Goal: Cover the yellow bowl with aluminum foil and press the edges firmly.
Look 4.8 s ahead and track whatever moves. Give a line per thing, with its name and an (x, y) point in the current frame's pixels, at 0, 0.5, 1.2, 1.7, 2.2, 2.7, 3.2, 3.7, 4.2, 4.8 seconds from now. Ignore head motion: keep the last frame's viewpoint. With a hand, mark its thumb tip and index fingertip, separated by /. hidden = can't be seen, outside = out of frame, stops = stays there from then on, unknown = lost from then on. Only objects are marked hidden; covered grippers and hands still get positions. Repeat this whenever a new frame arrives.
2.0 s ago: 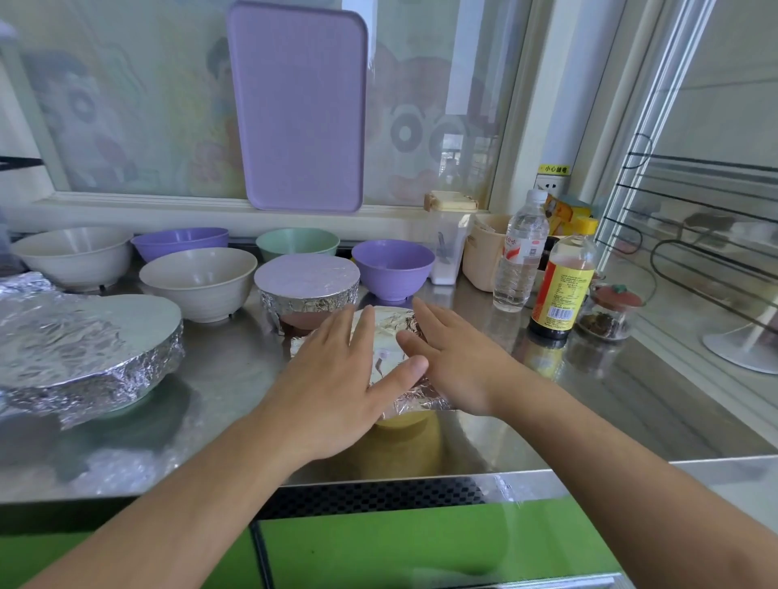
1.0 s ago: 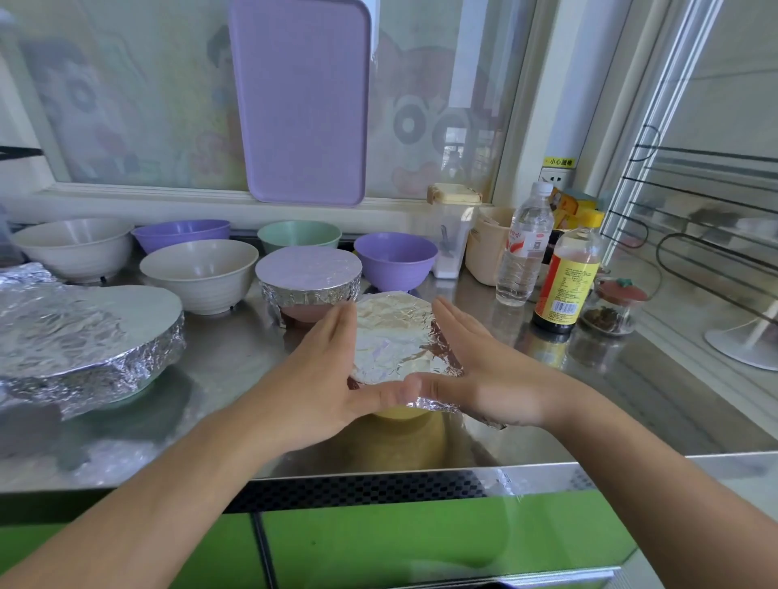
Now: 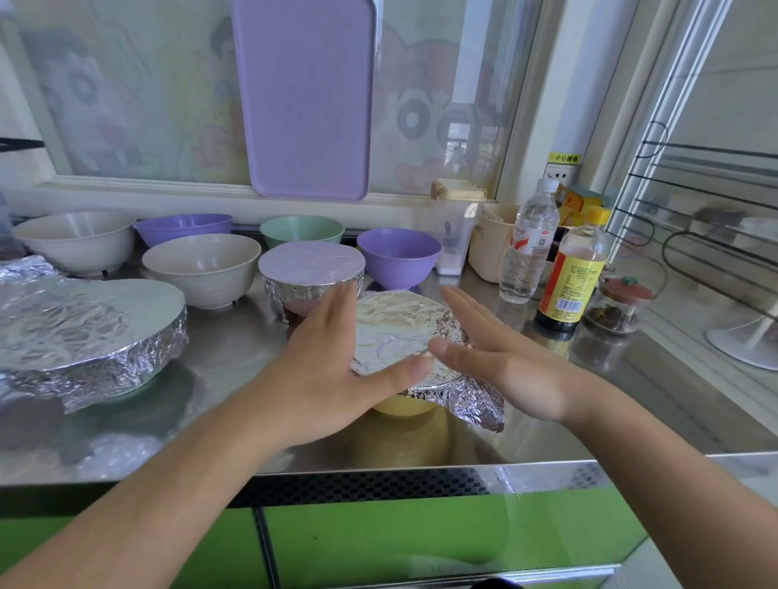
aluminum foil sheet: (397, 341) (394, 340) (403, 342) (407, 336) (406, 341) (412, 332) (409, 332) (402, 337) (404, 328) (401, 331)
yellow bowl: (399, 389) (400, 385) (407, 381) (409, 376) (410, 377) (412, 372) (410, 372) (406, 374) stops
left hand: (426, 369)/(353, 270) (420, 361)/(365, 286) (456, 374)/(357, 283) (451, 401)/(360, 284) (436, 411)/(374, 280) (450, 387)/(379, 278) (447, 393)/(361, 281) (446, 397)/(359, 276) (418, 384)/(373, 295) (435, 391)/(363, 293)
right hand: (429, 345)/(441, 278) (410, 313)/(403, 301) (414, 332)/(409, 288) (429, 403)/(419, 301) (415, 317)/(409, 293) (433, 391)/(420, 294) (446, 401)/(433, 293) (406, 309)/(399, 295) (438, 378)/(416, 298) (416, 395)/(407, 291)

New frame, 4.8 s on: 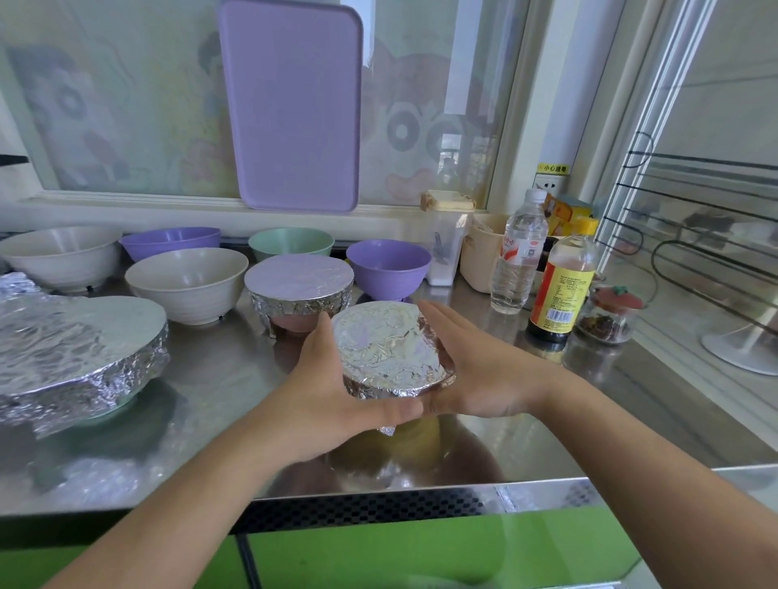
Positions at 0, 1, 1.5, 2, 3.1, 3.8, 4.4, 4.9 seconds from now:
aluminum foil sheet: (387, 347) (385, 348) (386, 346) (385, 347) (396, 348) (396, 349) (402, 353) (407, 352)
yellow bowl: (389, 390) (390, 389) (389, 391) (388, 392) (397, 392) (396, 390) (402, 394) (407, 393)
left hand: (420, 410)/(349, 308) (416, 407)/(368, 322) (428, 389)/(367, 299) (425, 399)/(344, 291) (423, 404)/(366, 298) (428, 414)/(363, 308) (425, 420)/(375, 300) (423, 428)/(356, 297)
right hand: (402, 414)/(392, 306) (392, 321)/(396, 318) (397, 370)/(395, 307) (391, 309)/(390, 279) (430, 407)/(433, 311) (426, 362)/(436, 306) (410, 321)/(406, 298) (440, 418)/(443, 320)

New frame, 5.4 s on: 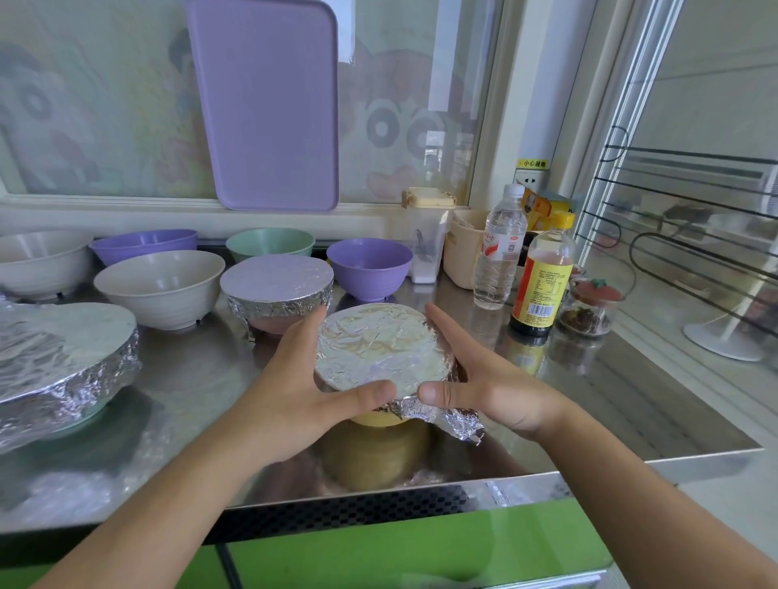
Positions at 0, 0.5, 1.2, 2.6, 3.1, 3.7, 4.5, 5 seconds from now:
aluminum foil sheet: (381, 350) (380, 351) (380, 351) (381, 350) (385, 342) (406, 331) stops
yellow bowl: (381, 396) (380, 393) (380, 392) (381, 391) (386, 384) (406, 370) (402, 368) (402, 366)
left hand: (393, 394)/(333, 295) (413, 417)/(349, 313) (406, 422)/(326, 294) (397, 417)/(315, 296) (420, 400)/(317, 301) (441, 392)/(357, 302) (437, 385)/(360, 304) (434, 385)/(353, 299)
right hand: (411, 397)/(425, 303) (412, 411)/(425, 318) (399, 296)/(388, 294) (427, 401)/(442, 315) (424, 396)/(427, 325) (450, 391)/(478, 305) (440, 373)/(455, 310) (448, 380)/(467, 390)

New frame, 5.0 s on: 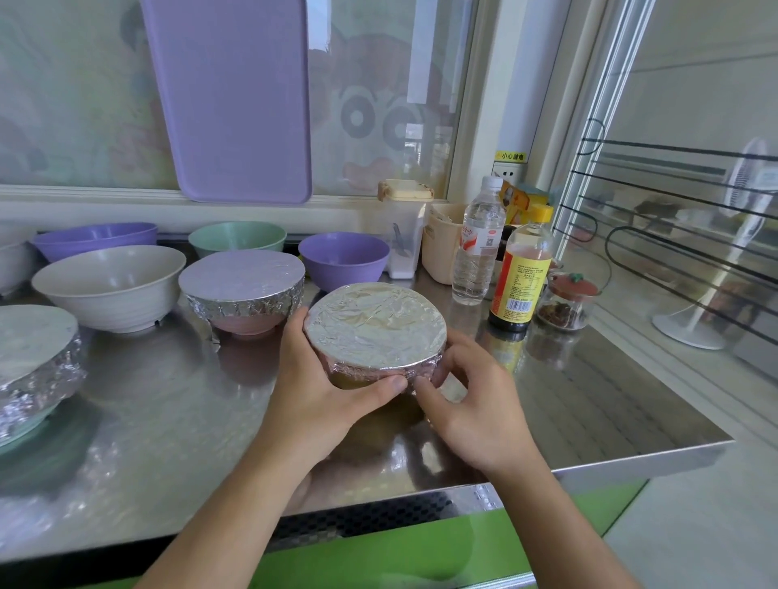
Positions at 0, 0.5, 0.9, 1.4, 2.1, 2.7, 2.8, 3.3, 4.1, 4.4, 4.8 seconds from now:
left hand: (409, 388)/(324, 298) (408, 387)/(326, 300) (406, 391)/(328, 303) (408, 386)/(320, 298) (400, 382)/(337, 303) (410, 411)/(322, 296) (414, 410)/(320, 298) (409, 411)/(337, 310) (381, 394)/(318, 302) (417, 407)/(336, 314) (404, 408)/(318, 302)
right hand: (424, 381)/(445, 392) (423, 384)/(432, 388) (432, 378)/(426, 370) (472, 318)/(459, 306) (438, 285)/(422, 273) (442, 302)/(427, 288) (440, 310)/(426, 293) (449, 315)/(431, 305) (411, 396)/(430, 313) (398, 402)/(427, 319) (451, 295)/(431, 288)

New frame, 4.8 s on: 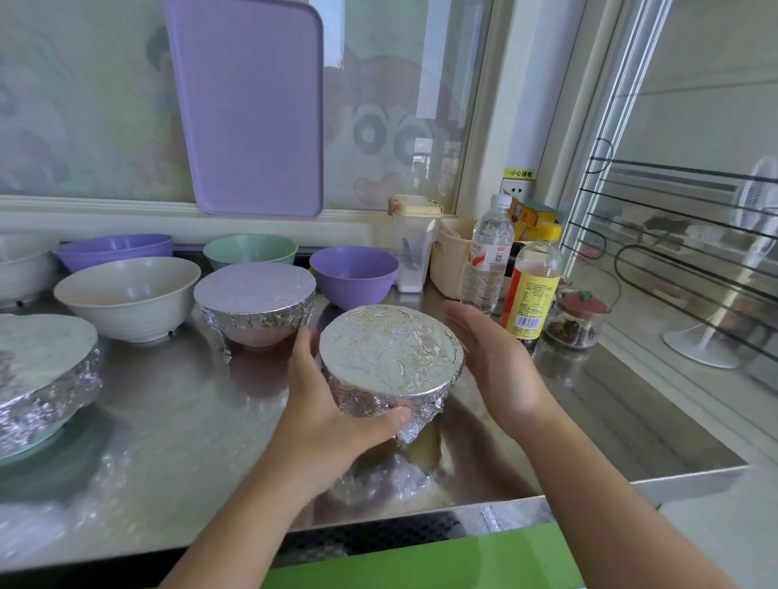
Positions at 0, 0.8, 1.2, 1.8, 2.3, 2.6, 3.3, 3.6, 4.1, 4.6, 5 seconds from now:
aluminum foil sheet: (390, 350) (391, 352) (390, 351) (387, 351) (383, 345) (407, 342) (388, 357) (383, 355) (371, 357) stops
yellow bowl: (390, 391) (390, 393) (391, 390) (388, 390) (386, 386) (410, 388) (387, 403) (384, 404) (371, 405) stops
left hand: (413, 424)/(329, 317) (414, 427)/(332, 325) (429, 424)/(355, 333) (426, 423)/(345, 334) (429, 406)/(344, 321) (427, 396)/(358, 313) (313, 340)/(336, 330) (305, 331)/(337, 326) (288, 322)/(314, 326) (350, 338)/(311, 318) (330, 334)/(310, 323)
right hand: (460, 312)/(440, 304) (436, 292)/(403, 289) (450, 307)/(419, 310) (458, 312)/(416, 317) (463, 303)/(417, 312) (486, 304)/(440, 311) (469, 328)/(428, 322) (450, 339)/(425, 337) (436, 310)/(425, 295) (427, 322)/(400, 313) (429, 320)/(408, 330)

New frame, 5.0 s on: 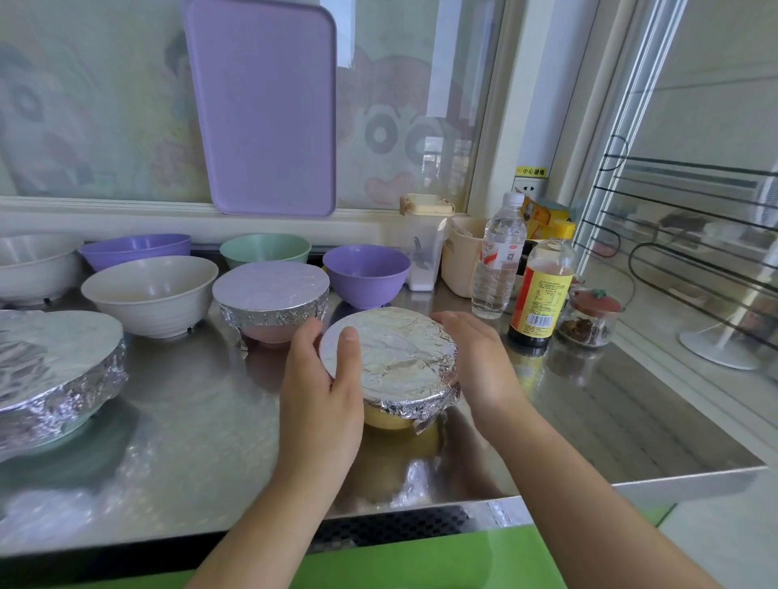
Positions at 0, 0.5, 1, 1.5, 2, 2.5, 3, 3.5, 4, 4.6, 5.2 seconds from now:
aluminum foil sheet: (390, 355) (391, 353) (394, 349) (403, 348) (403, 349) (408, 348) (411, 348) stops
yellow bowl: (390, 400) (391, 393) (396, 391) (402, 389) (403, 390) (408, 388) (412, 390) stops
left hand: (345, 330)/(326, 320) (418, 348)/(333, 301) (349, 326)/(331, 318) (331, 313)/(349, 321) (341, 319)/(339, 316) (330, 335)/(339, 315) (368, 333)/(334, 323) (349, 324)/(352, 319) (349, 331)/(349, 313) (388, 330)/(364, 321) (358, 333)/(346, 317)
right hand: (442, 317)/(422, 327) (412, 296)/(387, 300) (443, 316)/(419, 315) (464, 315)/(445, 338) (456, 320)/(429, 315) (486, 336)/(447, 324) (481, 304)/(456, 301) (486, 304)/(461, 314) (464, 325)/(445, 314) (478, 324)/(441, 330) (479, 294)/(457, 317)

